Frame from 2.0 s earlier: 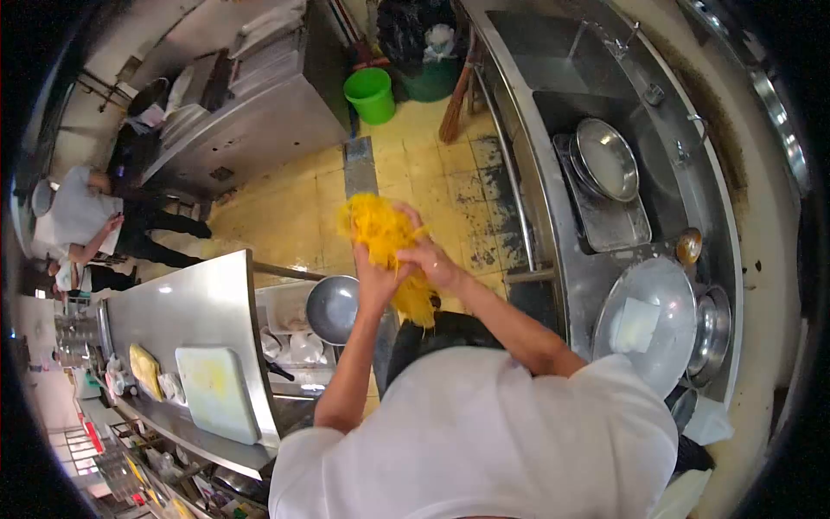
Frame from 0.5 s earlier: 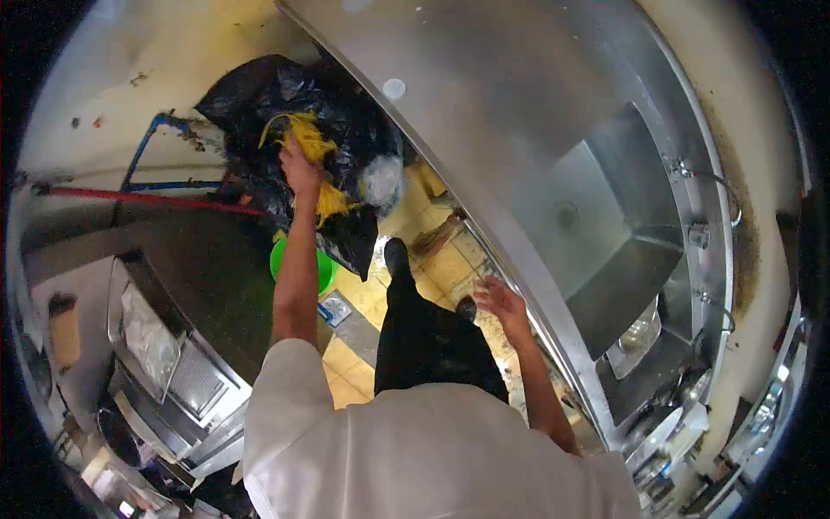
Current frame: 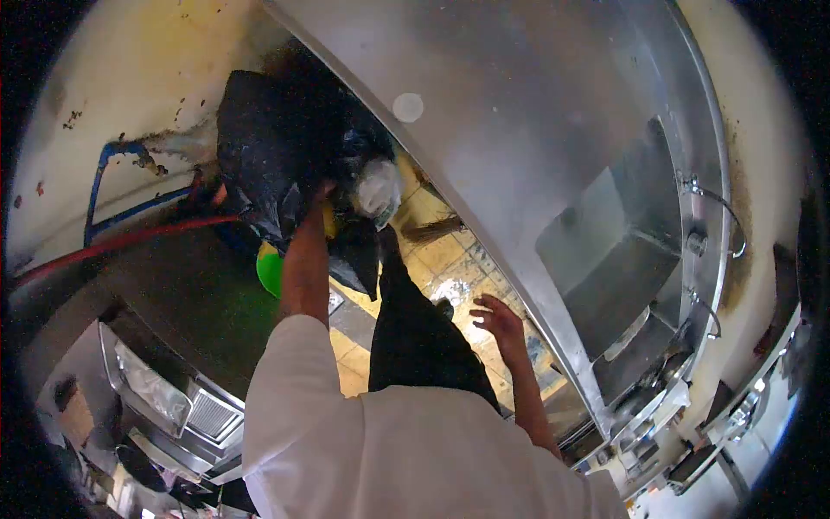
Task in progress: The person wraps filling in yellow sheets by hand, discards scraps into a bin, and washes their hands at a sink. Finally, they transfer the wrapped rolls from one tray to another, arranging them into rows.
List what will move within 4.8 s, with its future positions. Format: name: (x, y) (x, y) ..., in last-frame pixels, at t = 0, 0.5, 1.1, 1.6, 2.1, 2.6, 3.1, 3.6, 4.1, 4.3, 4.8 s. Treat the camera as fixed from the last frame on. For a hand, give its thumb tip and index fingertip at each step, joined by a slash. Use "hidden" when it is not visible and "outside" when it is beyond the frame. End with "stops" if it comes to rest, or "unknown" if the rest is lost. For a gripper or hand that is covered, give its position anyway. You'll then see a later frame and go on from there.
bunch of yellow wrapper scraps: (315, 185) (333, 191) (349, 226) stops
chrome gooseneck faucet with lever: (720, 202) (720, 202) (720, 202) (720, 202) (720, 202) (720, 202) (720, 202) (721, 204) (730, 231) (726, 216) (718, 208)
left hand: (334, 170)/(322, 152) (339, 205)/(318, 193) (587, 250)/(594, 237) (569, 217)/(567, 223) (625, 239)/(621, 216) (592, 248)/(595, 239) (674, 197)/(681, 178) (708, 219)/(706, 215) (738, 235)/(734, 243) (733, 220)/(728, 228) (688, 299)/(687, 296)
right hand: (484, 316)/(484, 293) (595, 296)/(592, 280) (649, 238)/(650, 233) (567, 236)/(557, 226) (622, 238)/(617, 224) (584, 237)/(580, 226) (637, 271)/(637, 249) (669, 287)/(669, 271) (649, 342)/(650, 329) (639, 366)/(640, 355) (633, 374)/(624, 375)

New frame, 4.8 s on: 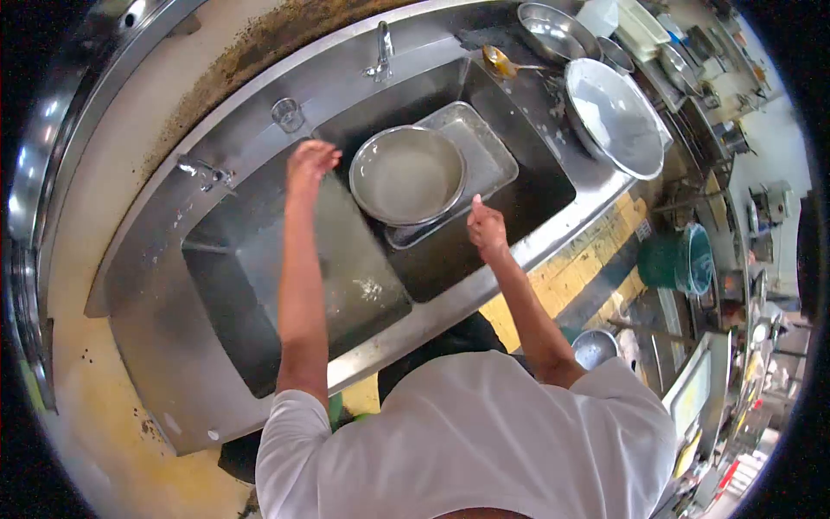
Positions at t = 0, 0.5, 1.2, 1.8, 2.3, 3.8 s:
left hand: (322, 142)/(322, 143) (355, 67)/(368, 57) (406, 84)/(375, 86) (365, 85)/(364, 93) (394, 82)/(369, 78) (392, 84)/(392, 85)
right hand: (473, 199)/(471, 219) (473, 132)/(458, 140) (384, 75)/(367, 80) (391, 87)/(372, 87) (393, 82)/(377, 83) (420, 139)/(394, 126)

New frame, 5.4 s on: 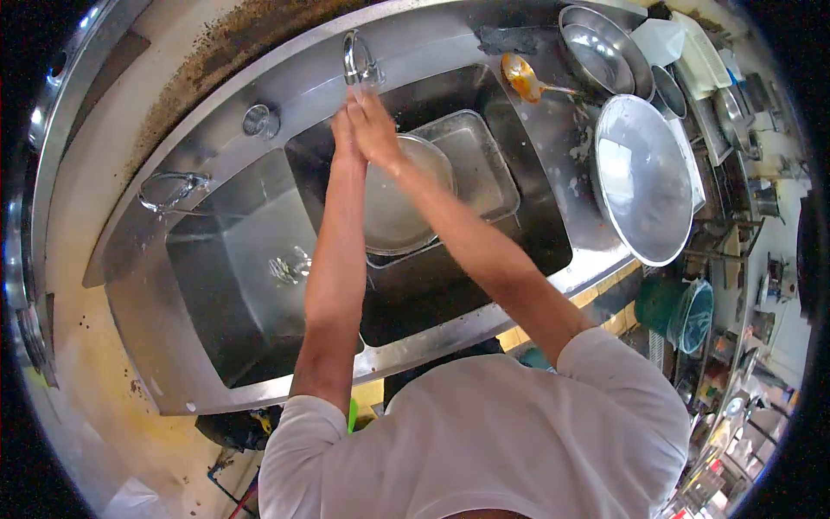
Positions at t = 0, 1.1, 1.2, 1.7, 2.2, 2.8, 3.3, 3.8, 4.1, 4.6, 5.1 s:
left hand: (357, 87)/(375, 92) (391, 84)/(357, 83) (355, 79)/(360, 76) (372, 101)/(367, 86) (409, 206)/(405, 193) (549, 276)/(556, 259) (685, 299)/(695, 293) (695, 327)/(694, 325) (708, 360)/(706, 354) (713, 369)/(713, 369) (708, 410)/(707, 413)
right hand: (358, 96)/(353, 100) (373, 88)/(357, 77) (364, 95)/(352, 80) (533, 336)/(522, 298) (490, 434)/(467, 430) (515, 442)/(496, 439) (642, 396)/(637, 389) (679, 378)/(678, 377) (705, 389)/(704, 389) (721, 406)/(721, 407) (711, 421)/(710, 424)

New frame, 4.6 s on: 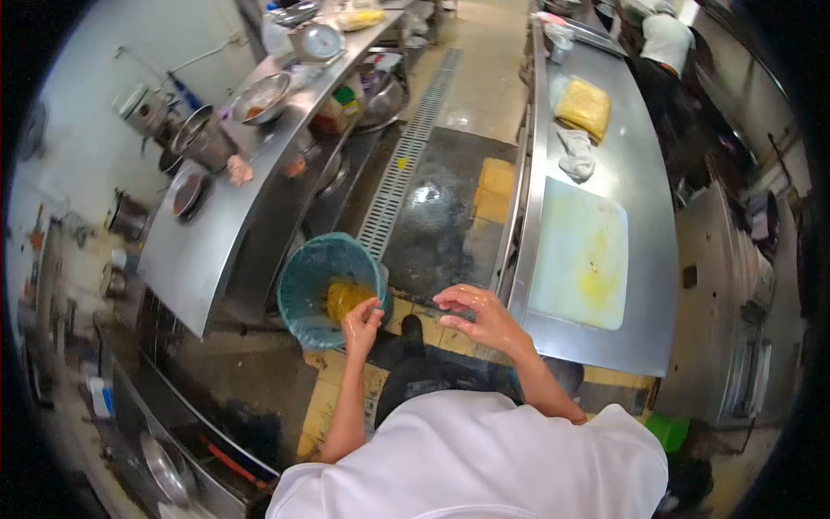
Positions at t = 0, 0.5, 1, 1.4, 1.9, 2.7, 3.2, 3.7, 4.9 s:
empty metal tray: hidden outside outside outside outside outside (368, 2) (359, 10) (337, 21)
left hand: (379, 307)/(376, 297) (415, 176)/(419, 167) (438, 86)/(443, 80) (407, 58)/(409, 55) (420, 27)/(420, 30) outside/(403, 2) (379, 4)/(380, 10) (370, 7)/(372, 8) outside
right hand: (445, 315)/(439, 295) (455, 212)/(458, 198) (472, 99)/(476, 96) (430, 52)/(431, 50) (442, 35)/(444, 36) (451, 1)/(452, 3) outside outside outside

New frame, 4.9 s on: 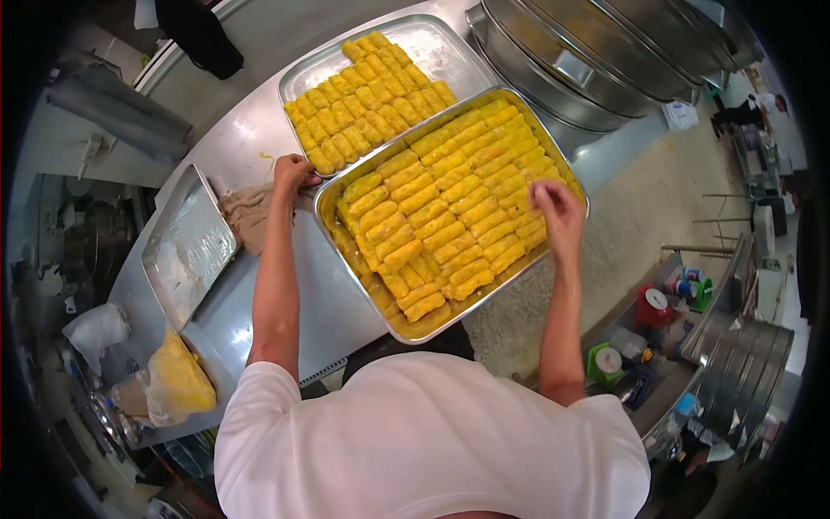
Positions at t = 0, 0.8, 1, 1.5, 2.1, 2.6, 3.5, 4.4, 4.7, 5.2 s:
shallow metal tray partly filled with yellow rolls: (383, 91) (325, 113) (309, 127) (296, 152) (291, 170) stops
pair of yellow wrapped rolls: (438, 96) (438, 96) (438, 96) (438, 96) (347, 132) (345, 139) (404, 272) (406, 271) (410, 263) (410, 263)
pair of yellow wrapped rolls: (412, 109) (412, 109) (412, 109) (412, 109) (412, 109) (412, 109) (412, 109) (412, 109) (412, 109) (318, 169)
left hand: (314, 160)/(310, 162) (260, 193)/(257, 197) (261, 222)/(261, 226) (268, 254)/(269, 255) (255, 252)/(252, 242) (258, 279)/(253, 272) (278, 266)/(273, 256) (279, 269)/(276, 259) (281, 258)/(279, 250) (273, 294)/(269, 286)
right hand: (539, 184)/(536, 181) (440, 83)/(432, 79) (417, 79)/(399, 70) (395, 83)/(380, 74) (348, 128)/(360, 116) (343, 145)/(352, 120) (421, 271)/(407, 264) (408, 267)/(394, 255) (331, 146)/(344, 127) (320, 171)/(334, 157)

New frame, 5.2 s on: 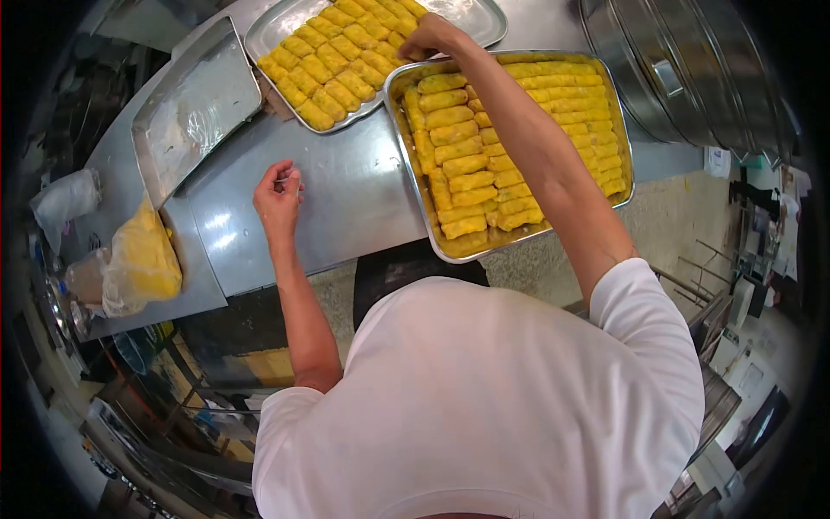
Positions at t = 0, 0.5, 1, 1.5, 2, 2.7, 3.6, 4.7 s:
pair of yellow wrapped rolls: (406, 47) (473, 106) (494, 225) (488, 219) (488, 214) (475, 217) stops
pair of yellow wrapped rolls: (373, 67) (373, 67) (373, 67) (373, 67) (373, 67) (373, 67) (397, 56) (407, 98)
left hand: (298, 167)/(293, 158) (440, 134)/(429, 114) (480, 224)/(487, 199) (473, 223)/(483, 205) (470, 213)/(474, 204) (438, 155)/(439, 142) (382, 68)/(413, 56) (427, 123)/(417, 112)
right hand: (397, 53)/(415, 46) (462, 124)/(470, 106) (508, 235)/(502, 215) (508, 229)/(500, 213) (506, 223)/(508, 209) (513, 227)/(509, 215) (549, 261)/(537, 243) (492, 243)/(494, 238)

